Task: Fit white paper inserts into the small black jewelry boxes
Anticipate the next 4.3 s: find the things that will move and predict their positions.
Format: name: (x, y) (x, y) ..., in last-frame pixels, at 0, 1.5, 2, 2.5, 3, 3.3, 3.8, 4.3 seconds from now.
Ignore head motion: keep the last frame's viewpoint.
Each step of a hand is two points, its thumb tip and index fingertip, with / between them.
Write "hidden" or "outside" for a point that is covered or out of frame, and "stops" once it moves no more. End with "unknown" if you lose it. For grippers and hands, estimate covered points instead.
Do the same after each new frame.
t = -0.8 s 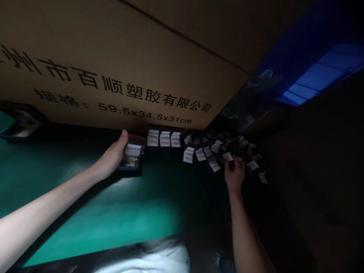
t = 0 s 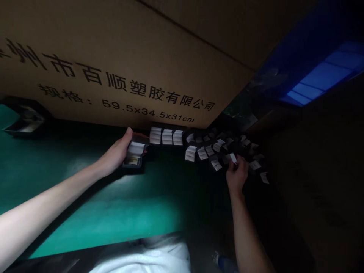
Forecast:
small black jewelry box with white lid lining: (135, 153) (127, 150) (133, 153) (141, 156) (142, 155) (145, 154) (149, 156) (151, 156)
white ring cushion insert: (233, 158) (145, 163) (147, 156) (137, 164) (137, 162) (142, 159) (153, 160) (156, 160)
left hand: (131, 127)/(145, 140) (122, 121)/(140, 134) (127, 128)/(144, 138) (139, 135)/(149, 146) (141, 137)/(151, 148) (141, 139)/(149, 142) (147, 152)/(150, 144) (148, 154)/(152, 145)
right hand: (232, 162)/(234, 156) (147, 171)/(146, 162) (150, 164)/(150, 157) (141, 175)/(136, 165) (145, 169)/(135, 163) (154, 162)/(143, 155) (150, 165)/(151, 156) (148, 165)/(152, 154)

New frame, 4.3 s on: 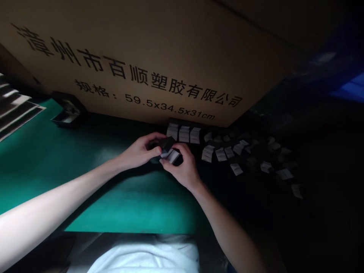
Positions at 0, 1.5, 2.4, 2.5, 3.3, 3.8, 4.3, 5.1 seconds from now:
white ring cushion insert: (172, 156) (166, 151) (164, 148) (164, 148) (163, 151) stops
left hand: (165, 149)/(168, 140) (156, 133)/(164, 135) (168, 158)/(169, 140) (167, 157)/(168, 139) (165, 161)/(171, 133) (166, 163)/(172, 134) (163, 160)/(171, 130) (161, 158)/(172, 132)
right hand: (164, 160)/(169, 149) (172, 155)/(170, 151) (171, 153)/(168, 150) (172, 152)/(168, 149) (172, 156)/(167, 153) (174, 160)/(166, 159) (176, 157)/(168, 155) (171, 158)/(166, 156)

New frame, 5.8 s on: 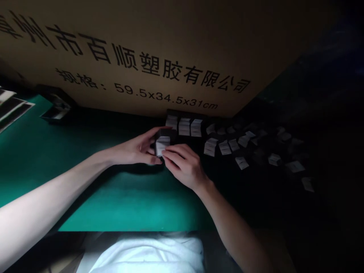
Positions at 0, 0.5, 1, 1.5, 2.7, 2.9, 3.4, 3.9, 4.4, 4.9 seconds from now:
small black jewelry box with white lid lining: (164, 145) (164, 144) (164, 143) (165, 145) (163, 144) (163, 142) (155, 138) (157, 142) (154, 141) (162, 137)
white ring cushion insert: (162, 149) (162, 149) (161, 148) (165, 151) (162, 150) (163, 148) (155, 142) (157, 146) (153, 144) (162, 141)
left hand: (160, 162)/(172, 129) (162, 160)/(172, 130) (162, 153)/(171, 128) (161, 156)/(170, 125) (163, 145)/(168, 135) (164, 145)/(167, 134) (165, 145)/(165, 135) (162, 135)/(160, 134) (161, 132)/(164, 131) (152, 121)/(168, 127)
right hand: (168, 157)/(160, 155) (169, 157)/(159, 155) (169, 155)/(162, 154) (171, 144)/(172, 140) (168, 147)/(170, 145) (171, 142)/(171, 145) (169, 148)/(167, 146) (168, 150)/(166, 149) (168, 151)/(165, 151) (177, 144)/(173, 141)

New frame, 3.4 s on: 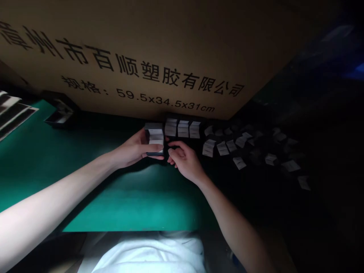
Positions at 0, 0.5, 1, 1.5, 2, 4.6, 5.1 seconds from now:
small black jewelry box with white lid lining: (155, 140) (157, 144) (154, 143) (162, 140) (167, 143) (261, 189) (261, 188)
white ring cushion insert: (156, 144) (157, 148) (153, 146) (162, 143) (167, 148) (260, 185) (259, 182)
small black unlined jewelry box: (59, 111) (59, 111) (59, 111) (59, 111) (59, 111) (61, 112) (96, 123)
left hand: (165, 147)/(165, 137) (162, 138)/(160, 136) (161, 135)/(164, 133) (153, 124)/(167, 130) (160, 133)/(168, 131) (47, 113)/(38, 103) (101, 126)/(98, 113)
right hand: (168, 150)/(167, 148) (168, 152)/(166, 151) (167, 153)/(165, 153) (177, 146)/(173, 143) (162, 158)/(165, 143) (256, 189)/(261, 184) (261, 189)/(262, 186)

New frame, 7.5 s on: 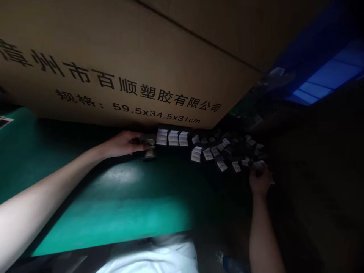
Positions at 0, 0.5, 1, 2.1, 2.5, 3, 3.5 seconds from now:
right hand: (253, 169)/(260, 164) (253, 169)/(269, 166) (255, 168)/(269, 167) (258, 166)/(269, 166) (261, 167)/(272, 168) (262, 169)/(272, 169) (264, 171)/(272, 170)

